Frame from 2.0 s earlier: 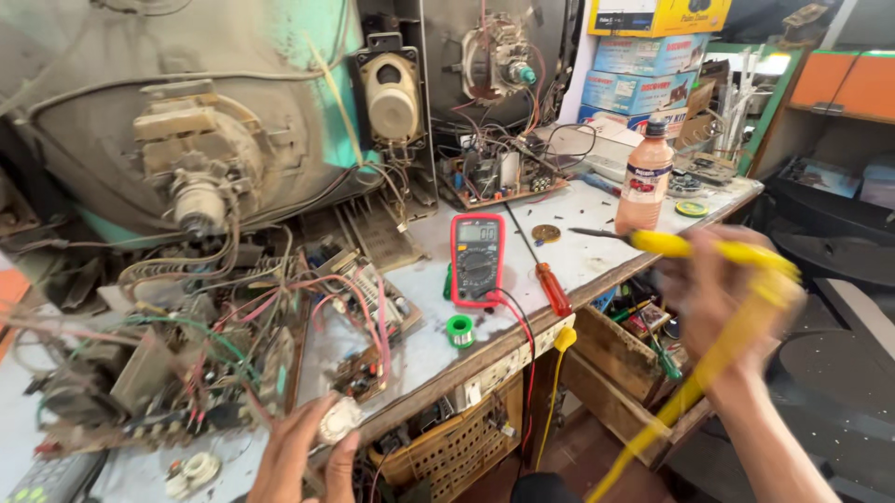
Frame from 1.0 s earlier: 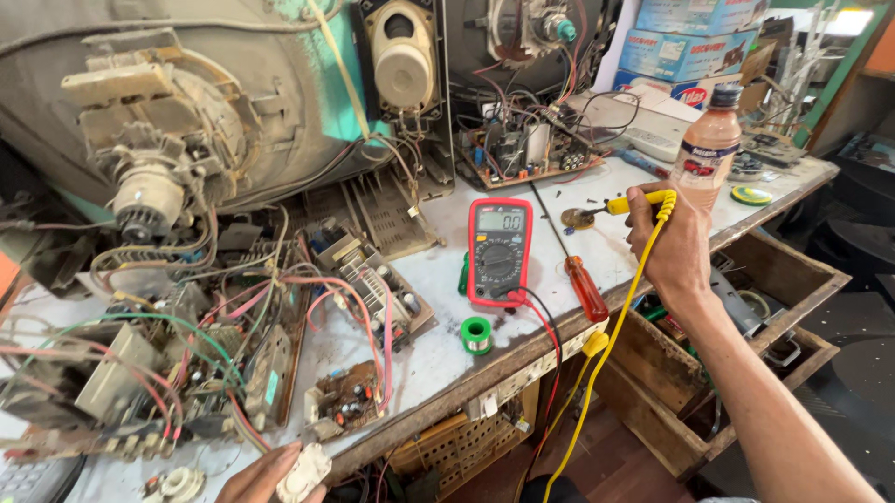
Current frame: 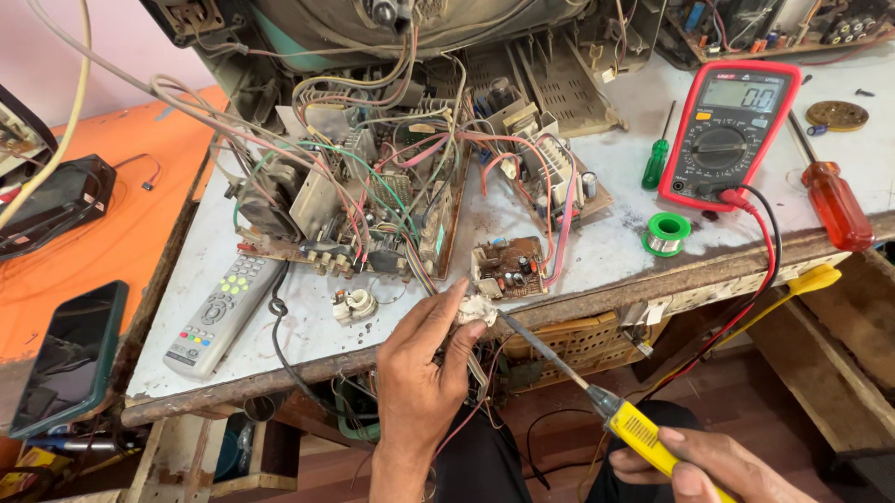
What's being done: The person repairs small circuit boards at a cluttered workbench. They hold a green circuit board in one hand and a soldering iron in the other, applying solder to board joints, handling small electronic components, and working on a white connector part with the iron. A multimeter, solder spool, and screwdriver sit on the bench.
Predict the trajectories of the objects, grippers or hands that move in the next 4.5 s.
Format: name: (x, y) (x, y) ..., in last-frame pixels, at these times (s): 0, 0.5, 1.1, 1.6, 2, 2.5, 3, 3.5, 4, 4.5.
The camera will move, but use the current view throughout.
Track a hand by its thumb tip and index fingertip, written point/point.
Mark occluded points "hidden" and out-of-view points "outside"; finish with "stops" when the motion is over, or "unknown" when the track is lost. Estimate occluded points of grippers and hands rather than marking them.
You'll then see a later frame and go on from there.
yellow soldering iron: (633, 426) (628, 424) (624, 421) (623, 424) (622, 422) (622, 420) (622, 422) (624, 415) stops
left hand: (479, 322)/(459, 280) (478, 320)/(458, 278) (481, 318)/(461, 277) (481, 318)/(462, 277) (482, 316)/(463, 275) (484, 317)/(464, 275) (483, 315)/(465, 273) (483, 315)/(465, 273) (484, 313)/(464, 268) (489, 312)/(467, 260)
right hand: (686, 483)/(674, 428) (681, 460)/(670, 418) (673, 459)/(666, 419) (663, 459)/(660, 419) (665, 460)/(659, 419) (667, 458)/(659, 418) (666, 456)/(658, 418) (679, 448)/(669, 415) (681, 454)/(671, 416) (674, 451)/(664, 413)

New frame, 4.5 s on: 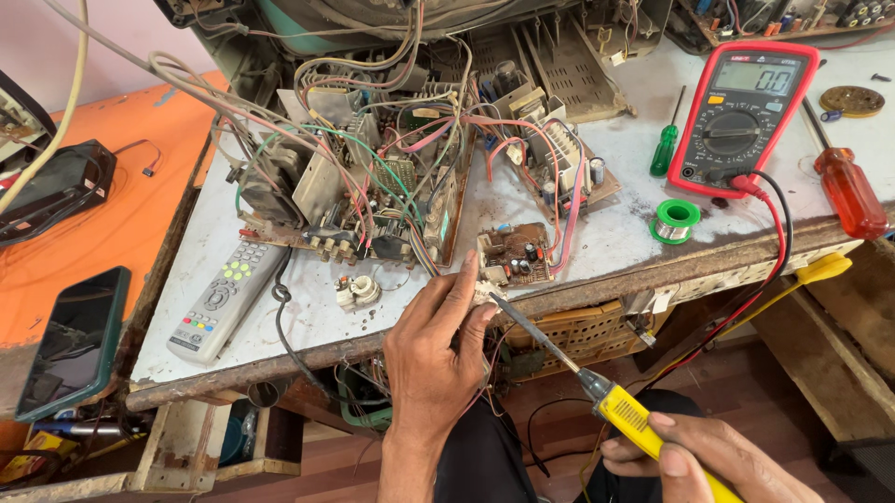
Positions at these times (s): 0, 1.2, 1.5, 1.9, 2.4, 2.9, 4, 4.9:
yellow soldering iron: (624, 411) (622, 411) (626, 412) (624, 414) (621, 416) (629, 404) (633, 412) (643, 412)
left hand: (494, 306)/(472, 253) (496, 307)/(463, 283) (498, 306)/(464, 283) (498, 307)/(463, 284) (498, 308)/(463, 284) (499, 307)/(464, 284) (503, 311)/(471, 281) (504, 311)/(479, 279)
right hand: (679, 448)/(669, 409) (680, 448)/(670, 408) (678, 451)/(670, 413) (676, 454)/(669, 414) (673, 455)/(667, 417) (679, 443)/(672, 408) (682, 441)/(674, 417) (695, 436)/(685, 413)

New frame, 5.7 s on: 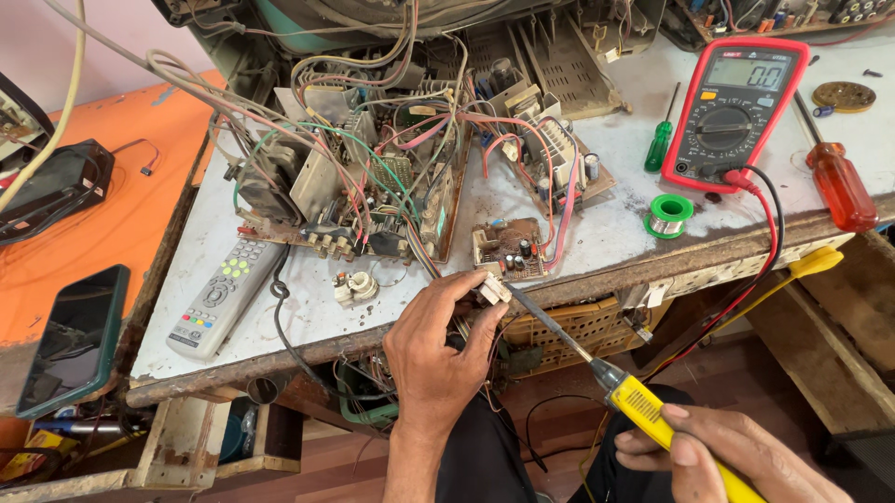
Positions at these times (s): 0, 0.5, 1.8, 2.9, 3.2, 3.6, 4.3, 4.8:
yellow soldering iron: (636, 401) (633, 402) (642, 409) (643, 419) (644, 419) (652, 414) (647, 416) (643, 416)
left hand: (503, 303)/(479, 273) (502, 303)/(478, 274) (503, 307)/(484, 283) (503, 312)/(501, 293) (503, 312)/(502, 292) (503, 313)/(503, 295) (505, 313)/(505, 298) (504, 312)/(509, 300)
right hand: (686, 424)/(676, 403) (685, 427)/(676, 401) (696, 438)/(685, 415) (693, 457)/(682, 427) (695, 453)/(685, 426) (699, 454)/(690, 422) (694, 456)/(684, 426) (702, 453)/(693, 421)

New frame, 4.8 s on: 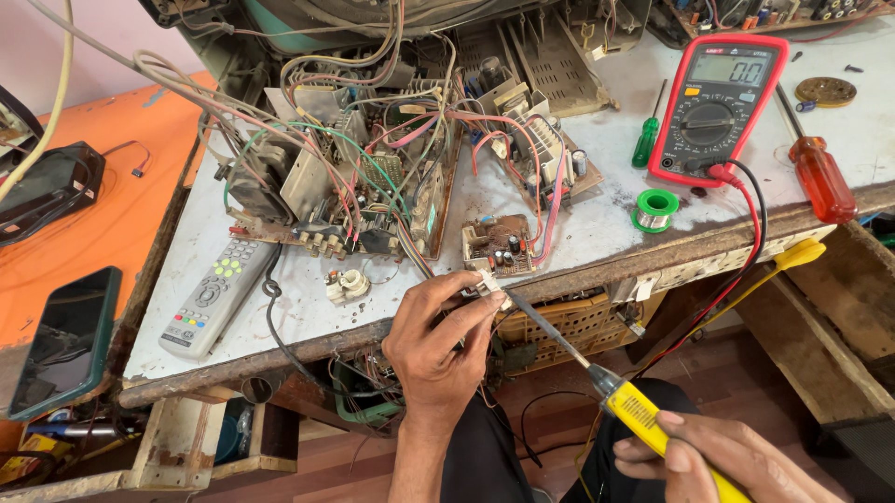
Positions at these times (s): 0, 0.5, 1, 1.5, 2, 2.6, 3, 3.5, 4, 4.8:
white plastic socket connector: (492, 288) (492, 288) (494, 287) (492, 288) (492, 289) (495, 289) (483, 291) (478, 296) stops
left hand: (493, 306)/(496, 293) (494, 307)/(498, 294) (495, 308)/(500, 294) (492, 305)/(496, 293) (491, 307)/(495, 294) (494, 307)/(494, 296) (489, 307)/(466, 279) (479, 308)/(455, 278) stops
right hand: (687, 441)/(679, 410) (676, 435)/(671, 408) (649, 442)/(658, 419) (672, 445)/(668, 419) (667, 448)/(662, 421) (701, 437)/(700, 420) (697, 443)/(689, 412) (679, 438)/(671, 412) (668, 439)/(665, 414) (663, 437)/(658, 406)

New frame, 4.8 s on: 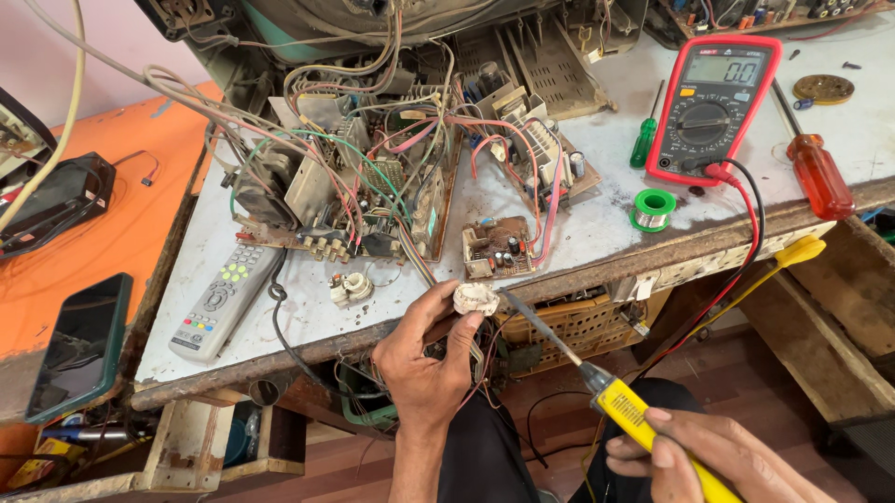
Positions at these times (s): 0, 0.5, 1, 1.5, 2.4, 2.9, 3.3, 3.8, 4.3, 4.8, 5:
yellow soldering iron: (624, 405) (607, 413) (604, 411) (620, 402) (609, 381) (602, 379) (601, 380) (635, 373) (627, 391) stops
right hand: (664, 434)/(658, 403) (648, 438)/(650, 411) (646, 437)/(645, 412) (668, 434)/(663, 403) (647, 404)/(638, 376) (641, 404)/(631, 375) (641, 408)/(632, 386) (672, 401)/(671, 373) (668, 415)/(670, 393) (667, 413)/(669, 395) (672, 426)/(673, 403)

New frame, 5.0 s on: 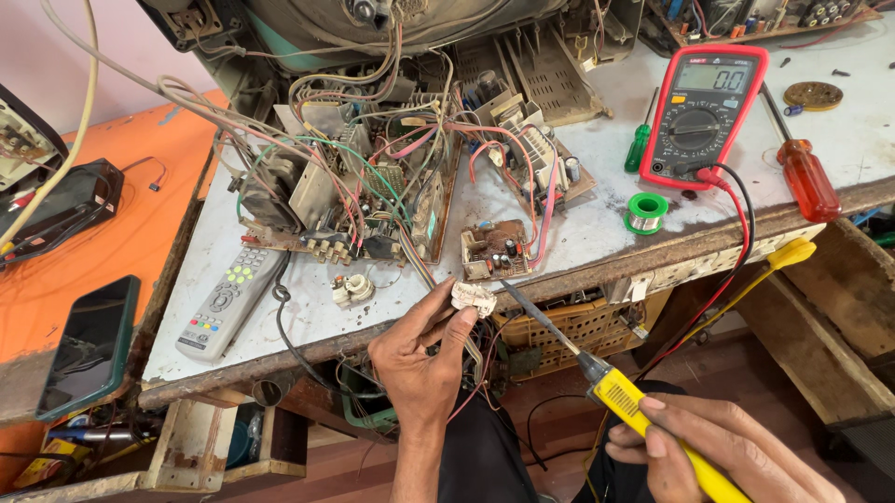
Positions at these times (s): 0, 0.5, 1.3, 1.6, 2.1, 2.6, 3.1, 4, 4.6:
yellow soldering iron: (618, 393) (400, 474) (253, 429) (260, 422) (260, 422) (260, 422) (260, 422) (260, 422) hidden
white plastic socket connector: (473, 299) outside (205, 466) (430, 416) (590, 236) (575, 227) (576, 235) stops
small green and brown circuit board: (494, 250) (494, 250) (494, 250) (494, 250) (494, 250) (506, 252) (501, 255) (511, 245) (416, 256)
left hand: (470, 309)/(448, 276) outside (263, 472)/(251, 450) (423, 435)/(406, 396) (496, 307)/(491, 247) (498, 281)/(498, 256) (490, 272)/(490, 259) (457, 253)/(472, 242) (363, 272)/(381, 234)
right hand: (664, 422)/(666, 400) (428, 502)/(429, 476) (274, 465)/(255, 430) (469, 418)/(434, 380) (585, 241)/(604, 221) (559, 241)/(600, 201) (560, 260)/(594, 207) (311, 484)/(280, 460) (339, 473)/(328, 448)

